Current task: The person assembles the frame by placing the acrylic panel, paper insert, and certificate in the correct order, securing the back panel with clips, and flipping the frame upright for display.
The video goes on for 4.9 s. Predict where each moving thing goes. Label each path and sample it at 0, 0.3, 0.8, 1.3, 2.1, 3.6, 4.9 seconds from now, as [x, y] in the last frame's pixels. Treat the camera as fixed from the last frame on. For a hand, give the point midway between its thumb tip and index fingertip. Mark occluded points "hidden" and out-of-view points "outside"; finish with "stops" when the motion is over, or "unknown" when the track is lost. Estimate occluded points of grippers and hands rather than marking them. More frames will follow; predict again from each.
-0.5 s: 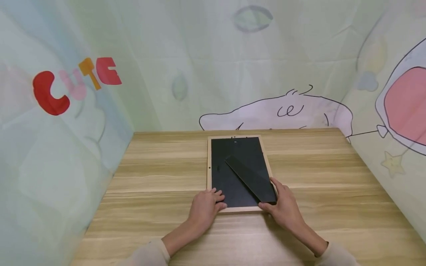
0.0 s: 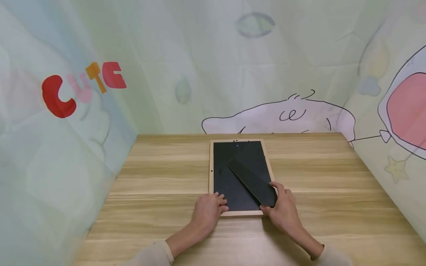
left hand: [220, 204] [219, 201] [197, 159] [220, 142] [227, 146] [228, 144] [240, 146]
right hand: [258, 193] [259, 192] [268, 169] [258, 154] [256, 154] stops

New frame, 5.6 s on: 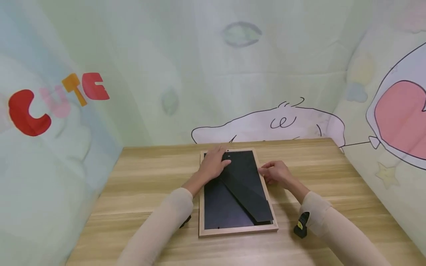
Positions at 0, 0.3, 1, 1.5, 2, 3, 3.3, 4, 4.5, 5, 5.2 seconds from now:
wooden picture frame with black back and kickstand: [235, 189] [235, 189] [235, 189] [235, 189] [234, 187] [232, 180] [231, 176] [227, 169] [233, 159] [238, 160] [240, 162]
left hand: [219, 154] [200, 170] [201, 204] [202, 204] [199, 202] [193, 182] [193, 172] [196, 152] [205, 147] [210, 155] [212, 161]
right hand: [251, 169] [258, 182] [262, 212] [262, 213] [261, 204] [256, 196] [250, 200] [250, 204] [249, 219] [245, 224] [246, 226]

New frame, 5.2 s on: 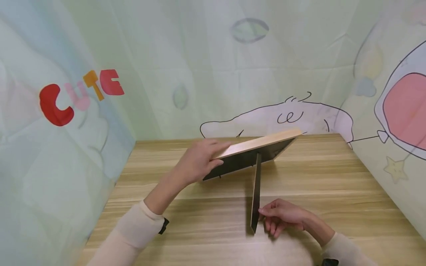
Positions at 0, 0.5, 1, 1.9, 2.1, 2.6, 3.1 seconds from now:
wooden picture frame with black back and kickstand: [246, 155] [247, 157] [246, 157] [245, 161] [241, 162] [236, 175] [230, 175]
left hand: [219, 152] [217, 158] [190, 165] [186, 134] [190, 126] [215, 122] [231, 125]
right hand: [251, 215] [263, 189] [282, 152] [286, 179] [282, 194] [251, 228] [226, 241]

